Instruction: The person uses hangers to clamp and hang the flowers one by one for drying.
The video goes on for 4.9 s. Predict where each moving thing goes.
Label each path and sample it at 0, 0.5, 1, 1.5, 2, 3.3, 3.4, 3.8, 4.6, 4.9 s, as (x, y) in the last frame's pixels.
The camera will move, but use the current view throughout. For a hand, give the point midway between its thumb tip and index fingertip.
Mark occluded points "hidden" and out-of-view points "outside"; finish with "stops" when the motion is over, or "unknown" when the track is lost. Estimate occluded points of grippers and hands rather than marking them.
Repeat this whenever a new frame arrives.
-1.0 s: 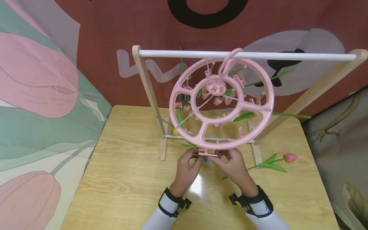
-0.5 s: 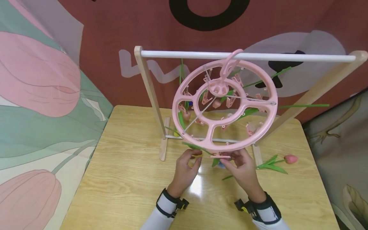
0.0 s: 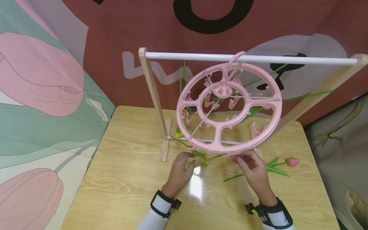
pink tulip with green stem: (269, 167) (269, 167) (265, 169) (259, 170) (237, 173) (220, 170) (218, 169) (210, 167) (200, 162) (199, 164)
light blue tulip with green stem: (217, 157) (226, 156) stops
left hand: (197, 160) (198, 164) (204, 170) (215, 172) (213, 176) (205, 179) (210, 184) (215, 170) (206, 162) (205, 165)
right hand: (239, 157) (257, 159) (259, 170) (248, 171) (229, 175) (243, 171) (241, 171) (233, 171) (237, 169) (259, 142)

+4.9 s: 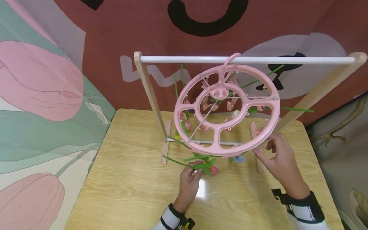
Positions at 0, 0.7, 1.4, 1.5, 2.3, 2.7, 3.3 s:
pink round clip hanger: (227, 110) (227, 110) (217, 112) (215, 112) (210, 109) (208, 109) (207, 109)
pink tulip with green stem: (197, 167) (201, 170) (203, 171) (203, 171) (202, 165) (201, 158) (201, 156)
left hand: (205, 167) (208, 171) (210, 171) (210, 171) (211, 164) (216, 158) (218, 157)
right hand: (259, 143) (256, 128) (238, 149) (234, 151) (221, 155) (216, 157) (215, 155)

